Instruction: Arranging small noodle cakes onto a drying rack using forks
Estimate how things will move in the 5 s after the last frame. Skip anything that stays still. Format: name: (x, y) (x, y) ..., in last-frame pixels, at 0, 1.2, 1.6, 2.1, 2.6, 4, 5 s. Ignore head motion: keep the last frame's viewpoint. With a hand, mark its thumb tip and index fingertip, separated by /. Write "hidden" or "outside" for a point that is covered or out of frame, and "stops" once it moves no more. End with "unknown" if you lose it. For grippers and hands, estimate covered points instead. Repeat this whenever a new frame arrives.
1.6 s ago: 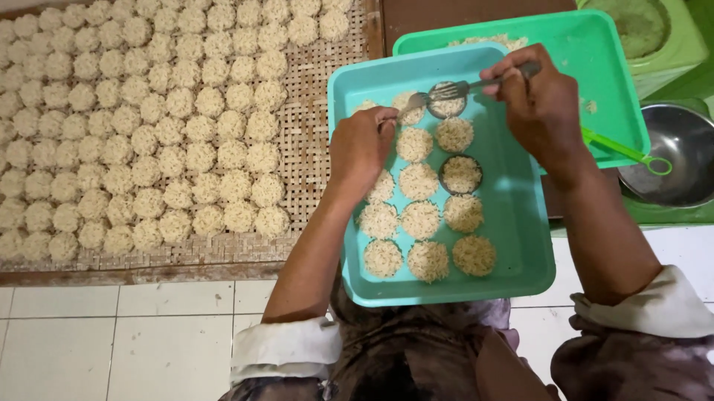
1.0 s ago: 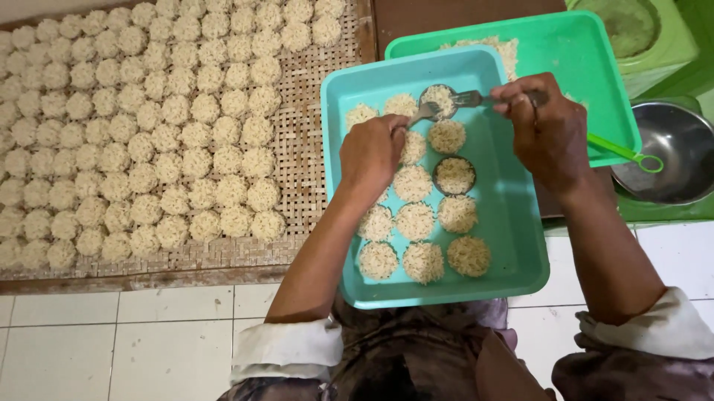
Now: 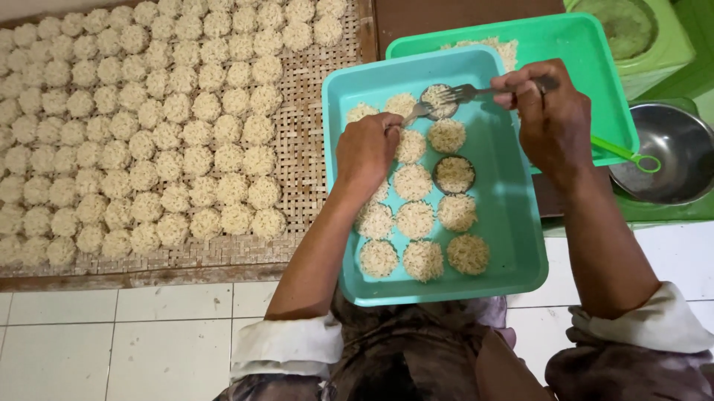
long metal fork: (493, 90) (506, 89) (438, 112) (414, 117) (400, 125) (399, 123) (369, 117)
small metal fork: (402, 121) (399, 119) (443, 101) (434, 85) (420, 100) (416, 99) (378, 94)
small clump of noodle bits: hidden hidden hidden hidden (541, 94) (583, 61) (449, 82)
left hand: (394, 129)/(401, 122) (389, 128)/(396, 119) (426, 109)/(431, 115) (417, 105)/(421, 106) (406, 114)/(405, 124) (405, 115)/(406, 116) (369, 103)/(371, 119)
right hand: (527, 86)/(520, 81) (533, 81)/(526, 81) (474, 129)/(461, 124) (540, 80)/(545, 76) (542, 106)/(542, 88) (579, 76)/(577, 66) (466, 84)/(439, 72)

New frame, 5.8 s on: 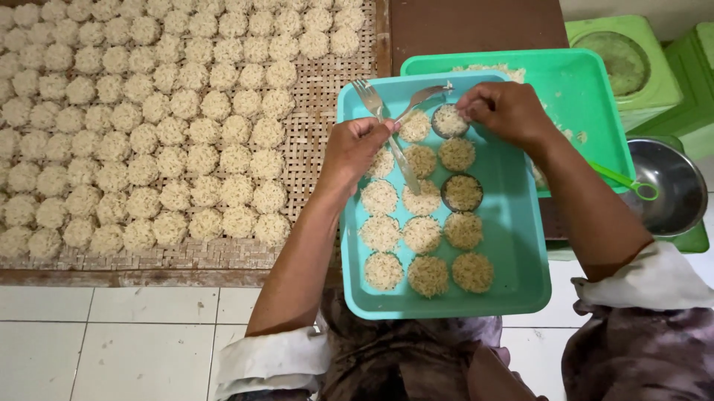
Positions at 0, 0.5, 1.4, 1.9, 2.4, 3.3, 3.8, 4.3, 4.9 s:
long metal fork: (388, 134) (393, 102) (515, 72) (588, 110) (519, 110) (516, 111) (535, 107) (533, 113) (513, 113)
small metal fork: (399, 117) (412, 90) (456, 106) (425, 124) (409, 125) (418, 126) (417, 125) (412, 127) (410, 128)
left hand: (392, 124)/(391, 143) (402, 106)/(407, 111) (455, 122)/(452, 115) (416, 137)/(419, 126) (400, 138)/(405, 129) (408, 138)/(415, 128) (410, 134)/(414, 128) (406, 136)/(407, 130) (403, 135)/(405, 128)
right hand: (470, 112)/(460, 107) (473, 103)/(460, 86) (534, 104)/(536, 85) (640, 100)/(662, 91) (549, 112)/(545, 105) (547, 109)/(534, 110) (567, 106)/(559, 105) (552, 114)/(544, 112) (543, 107)/(535, 109)

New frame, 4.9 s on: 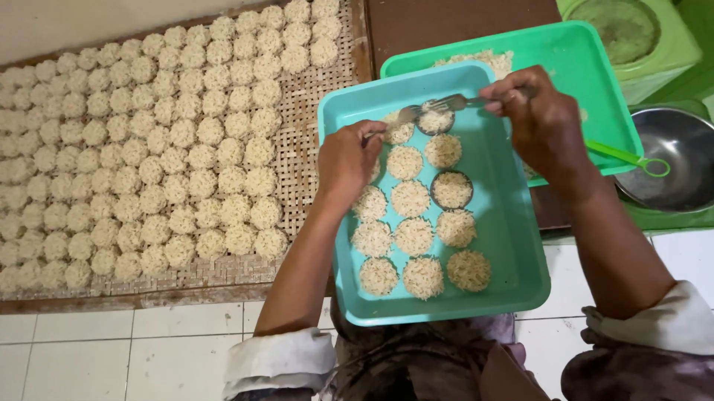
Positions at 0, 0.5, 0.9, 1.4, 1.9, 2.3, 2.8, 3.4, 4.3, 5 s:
long metal fork: (480, 100) (486, 95) (479, 98) (493, 102) (494, 101) (482, 110) (474, 118) (474, 104) (455, 110) (462, 76)
small metal fork: (386, 127) (388, 135) (388, 133) (396, 128) (401, 130) (388, 141) (388, 141) (389, 141) (369, 127) (370, 131)
left hand: (379, 136)/(382, 128) (382, 145)/(386, 136) (382, 144)/(385, 133) (386, 140)/(393, 129) (392, 142)/(400, 130) (378, 148)/(388, 142) (379, 150)/(387, 142) (380, 148)/(388, 140) (364, 138)/(371, 127) (360, 143)/(365, 130)
right hand: (508, 90)/(501, 93) (520, 81)/(517, 79) (508, 80)/(501, 85) (519, 89)/(516, 88) (517, 92)/(510, 98) (508, 105)/(500, 105) (499, 117)/(489, 117) (500, 97)/(494, 97) (467, 107)/(458, 108) (488, 52)/(491, 57)

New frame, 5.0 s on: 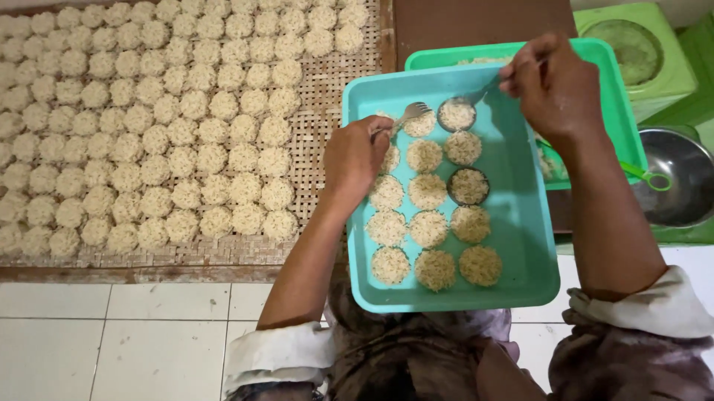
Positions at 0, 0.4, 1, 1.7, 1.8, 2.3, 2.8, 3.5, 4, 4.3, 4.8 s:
long metal fork: (495, 80) (518, 87) (512, 107) (523, 111) (517, 116) (512, 121) (508, 109) (504, 105) (526, 140) (516, 128) (473, 130)
small metal fork: (395, 125) (421, 123) (432, 129) (424, 134) (421, 136) (411, 128) (413, 129) (417, 128) (423, 148) (415, 138) (407, 144)
left hand: (385, 135)/(390, 123) (411, 130)/(419, 126) (426, 135)/(433, 131) (412, 141)/(420, 133) (414, 144)/(420, 136) (404, 137)/(409, 131) (404, 137)/(414, 131) (408, 137)/(415, 128) (413, 158)/(420, 150) (402, 150)/(406, 141) (399, 152)/(401, 148)
right hand: (524, 59)/(527, 65) (548, 74)/(546, 75) (536, 100)/(536, 95) (562, 111)/(557, 111) (554, 117)/(549, 118) (538, 120)/(534, 123) (545, 111)/(538, 113) (531, 103)/(527, 104) (556, 134)/(556, 135) (546, 120)/(549, 116) (476, 113)/(478, 112)

